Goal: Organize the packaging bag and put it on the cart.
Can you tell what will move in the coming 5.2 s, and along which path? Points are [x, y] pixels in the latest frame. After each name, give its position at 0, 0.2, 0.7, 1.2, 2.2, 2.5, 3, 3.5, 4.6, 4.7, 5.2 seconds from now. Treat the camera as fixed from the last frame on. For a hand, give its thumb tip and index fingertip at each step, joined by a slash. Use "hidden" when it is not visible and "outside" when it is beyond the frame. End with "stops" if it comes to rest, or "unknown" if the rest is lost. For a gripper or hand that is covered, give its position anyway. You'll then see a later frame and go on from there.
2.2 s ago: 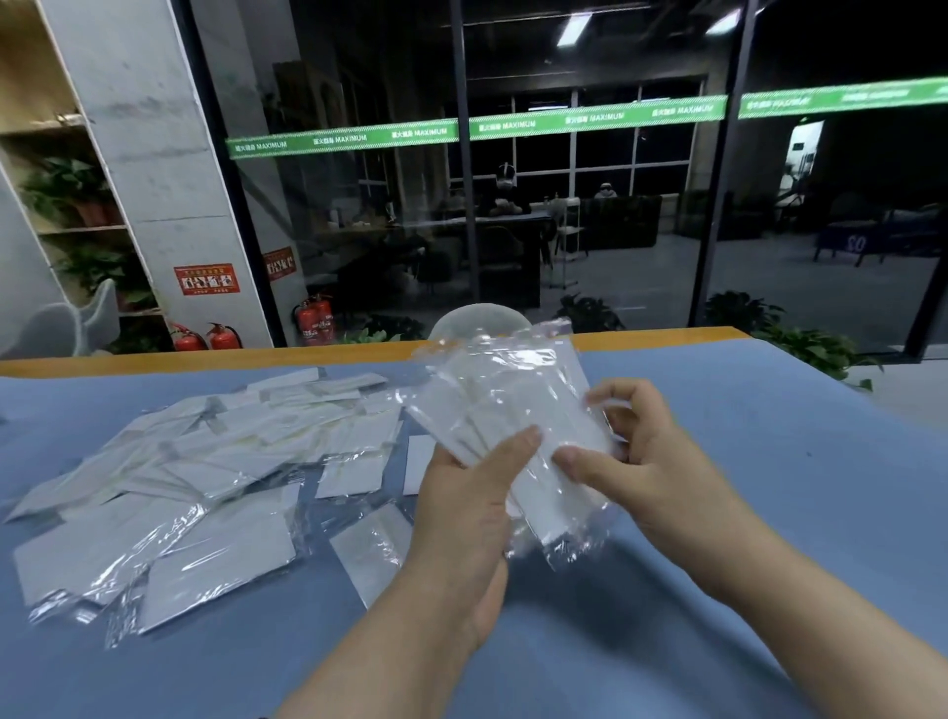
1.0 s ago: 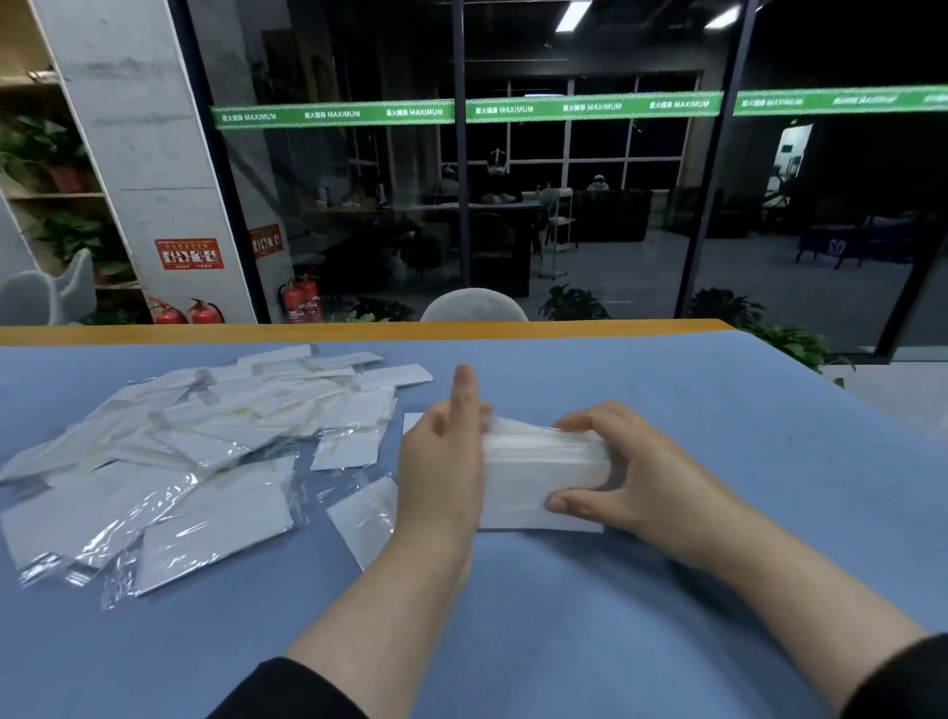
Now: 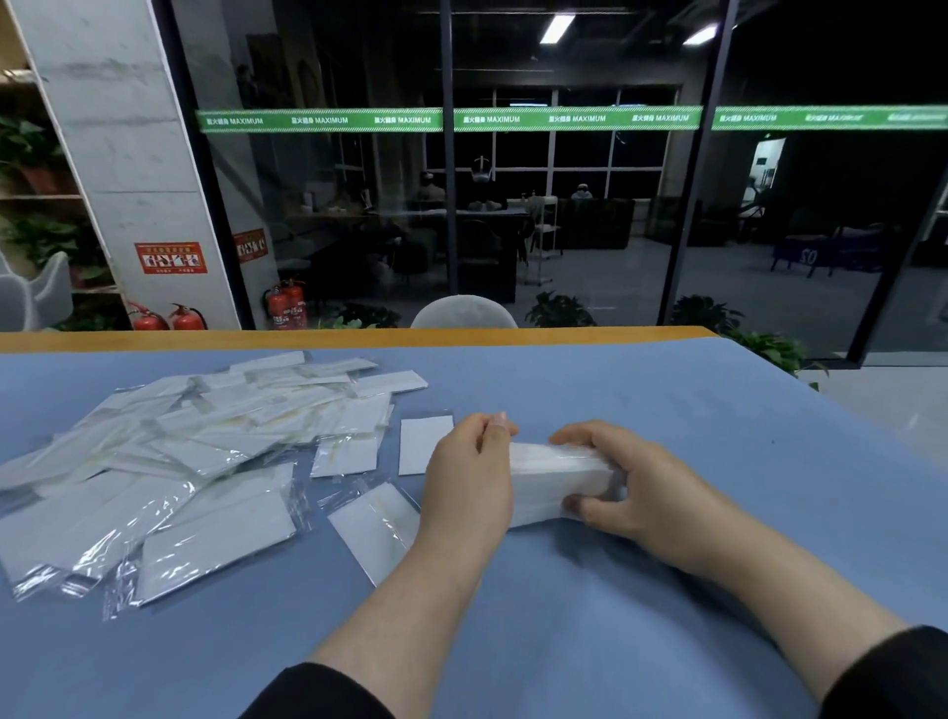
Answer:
stack of white packets in clear bags: [548, 479] [555, 475] outside hidden hidden hidden hidden hidden hidden hidden hidden
left hand: [495, 413]/[517, 427] [508, 402]/[522, 411] outside/[935, 505] unknown
right hand: [571, 504]/[553, 448] [578, 499]/[557, 458] outside unknown

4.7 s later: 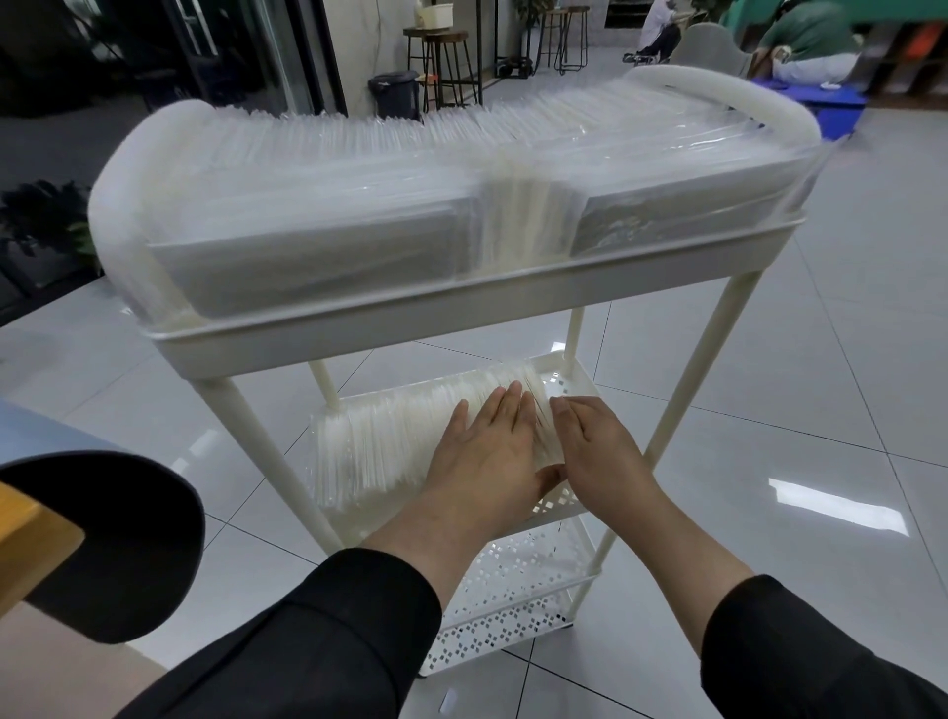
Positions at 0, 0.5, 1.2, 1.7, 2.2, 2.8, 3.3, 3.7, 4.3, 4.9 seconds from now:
stack of white packets in clear bags: [542, 412] [542, 406] [506, 481] hidden hidden hidden hidden hidden hidden hidden
left hand: [565, 456]/[527, 385] [545, 436]/[516, 381] [369, 565]/[389, 476] unknown
right hand: [559, 398]/[555, 441] [570, 395]/[552, 397] [413, 542]/[361, 552] unknown

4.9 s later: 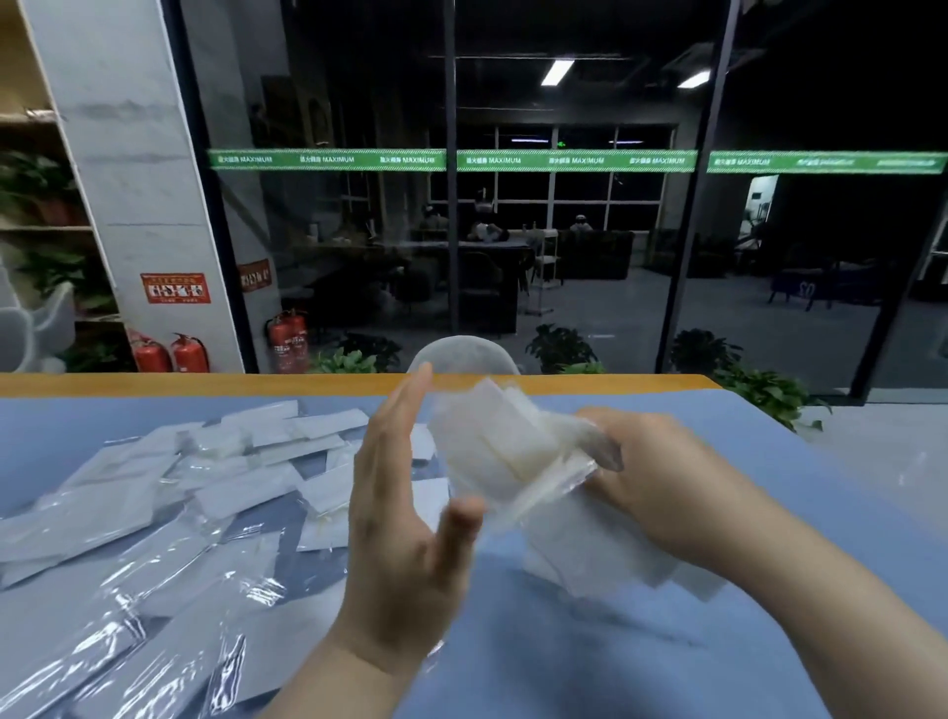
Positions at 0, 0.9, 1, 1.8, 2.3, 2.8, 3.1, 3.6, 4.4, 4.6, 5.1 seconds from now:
stack of white packets in clear bags: [548, 482] [518, 548] [522, 546] [522, 535] [522, 550] [530, 554] [515, 534] [525, 550] [535, 542] [539, 548] [546, 549]
left hand: [475, 471]/[434, 375] [462, 448]/[490, 489] [473, 443]/[489, 497] [470, 454]/[487, 500] [491, 474]/[463, 525] [519, 475]/[498, 516] [434, 450]/[456, 466] [451, 460]/[429, 518] [509, 482]/[512, 508] [500, 489]/[495, 528] [509, 486]/[514, 499]
right hand: [570, 453]/[586, 468] [546, 559]/[539, 507] [547, 559]/[531, 517] [532, 573]/[540, 459] [535, 574]/[538, 523] [542, 572]/[542, 532] [554, 549]/[572, 537] [548, 566]/[563, 549] [534, 578]/[532, 489] [546, 565]/[558, 488] [556, 572]/[551, 516]

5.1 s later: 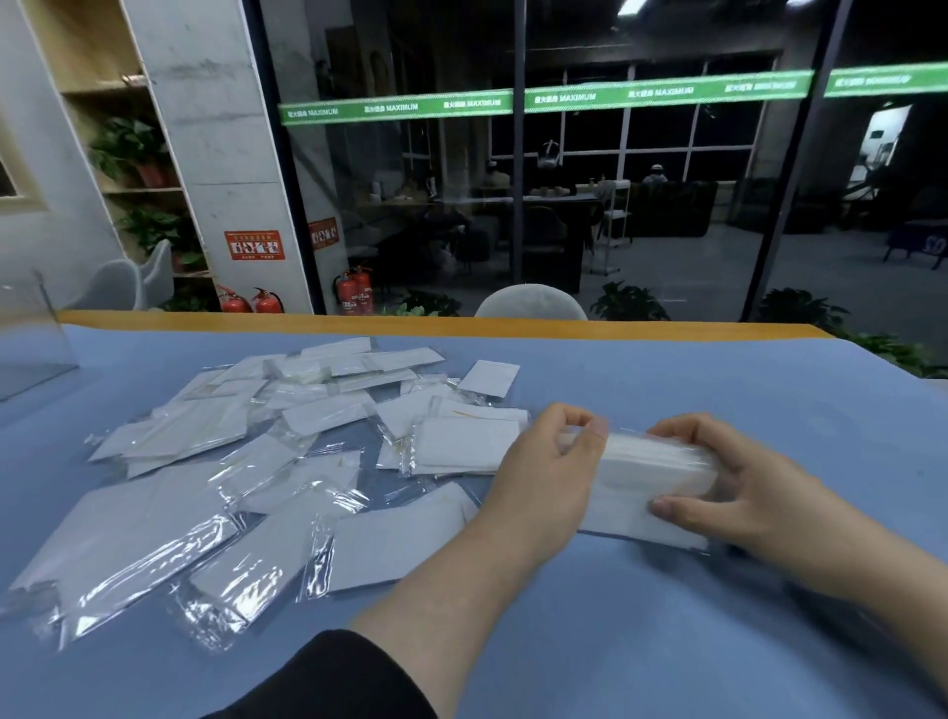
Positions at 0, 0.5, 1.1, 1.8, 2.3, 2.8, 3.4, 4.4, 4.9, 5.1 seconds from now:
stack of white packets in clear bags: [637, 483] [580, 392] [325, 385] [334, 406] [310, 394] outside [62, 435] [74, 424] [262, 450] [464, 457]
left hand: [601, 411]/[605, 426] [575, 371]/[572, 372] [343, 403]/[318, 402] [316, 359]/[325, 375] [321, 365]/[326, 363] [5, 388]/outside [73, 421]/[56, 411] [19, 365]/[69, 382] [253, 388]/[272, 395] [463, 400]/[475, 402]
right hand: [651, 504]/[647, 446] [598, 417]/[597, 382] [454, 467]/[466, 394] [381, 365]/[383, 356] [329, 365]/[291, 391] [214, 491]/[194, 428] [224, 503]/[226, 452] [132, 411]/[144, 405] [272, 385]/[351, 403] [494, 439]/[514, 397]

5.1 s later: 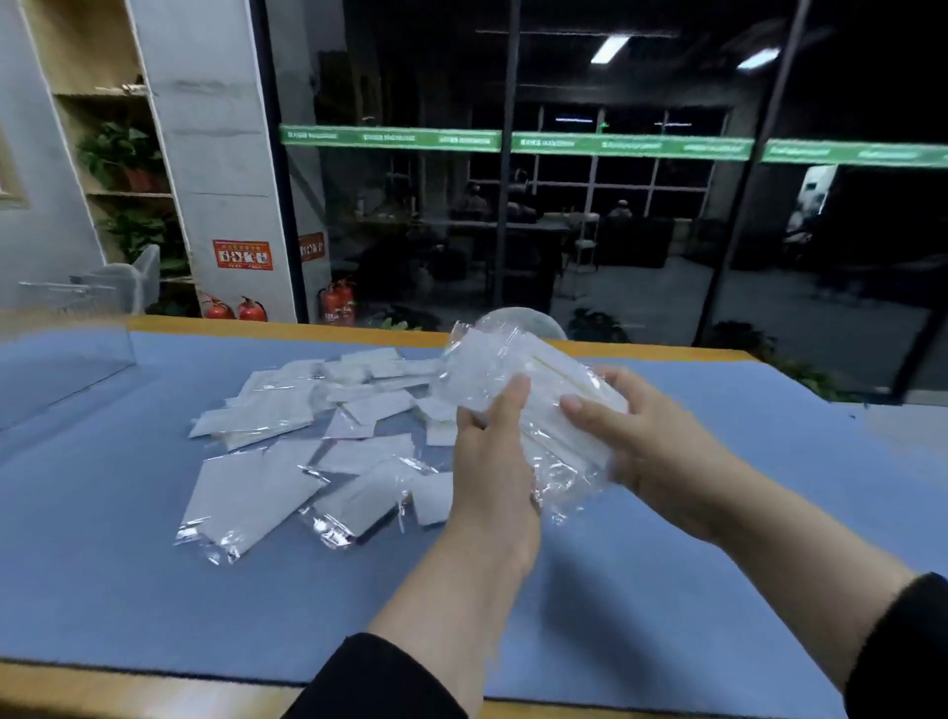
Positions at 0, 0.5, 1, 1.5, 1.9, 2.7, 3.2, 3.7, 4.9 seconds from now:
stack of white packets in clear bags: [533, 415] [755, 556] [767, 567] [749, 560] [757, 565] [936, 603] hidden hidden hidden
left hand: [537, 381]/[534, 386] [680, 436]/[676, 447] [723, 487]/[719, 496] [695, 477]/[699, 485] [710, 482]/[718, 501] [892, 638]/[877, 552] unknown
right hand: [559, 400]/[560, 382] [780, 548]/[763, 498] [784, 593]/[800, 505] [758, 583]/[766, 503] [764, 596]/[779, 502] outside unknown

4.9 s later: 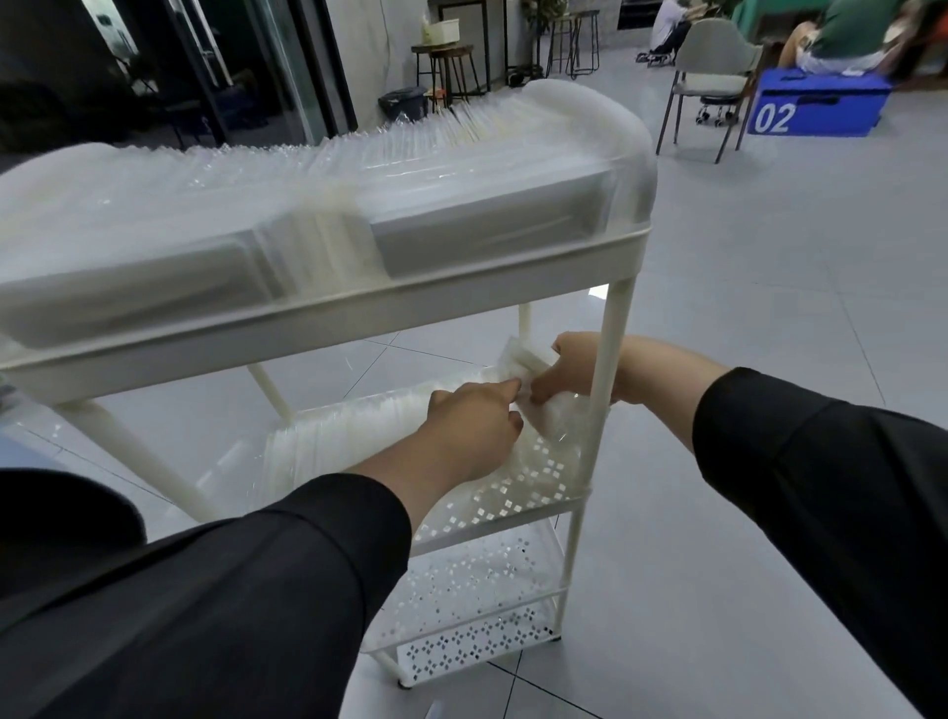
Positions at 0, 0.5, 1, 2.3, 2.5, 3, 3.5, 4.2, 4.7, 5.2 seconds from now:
stack of white packets in clear bags: [536, 383] [522, 408] [522, 410] [548, 415] [548, 416] [547, 418] [538, 415] [523, 401] [524, 409] [522, 402]
left hand: [509, 404]/[516, 392] [490, 409]/[496, 386] [534, 439]/[497, 377] [569, 424]/[551, 372] [560, 428]/[548, 373] [567, 444]/[545, 376] [552, 440]/[521, 374] [484, 390]/[473, 364] [520, 350]/[513, 349] [507, 346]/[507, 371]
right hand: [528, 397]/[548, 390] [515, 402]/[533, 394] [524, 387]/[540, 403] [566, 421]/[565, 437] [563, 430]/[570, 438] [551, 432]/[563, 443] [582, 410]/[556, 424] [587, 414]/[571, 409] [555, 404]/[555, 421] [563, 406]/[555, 429]

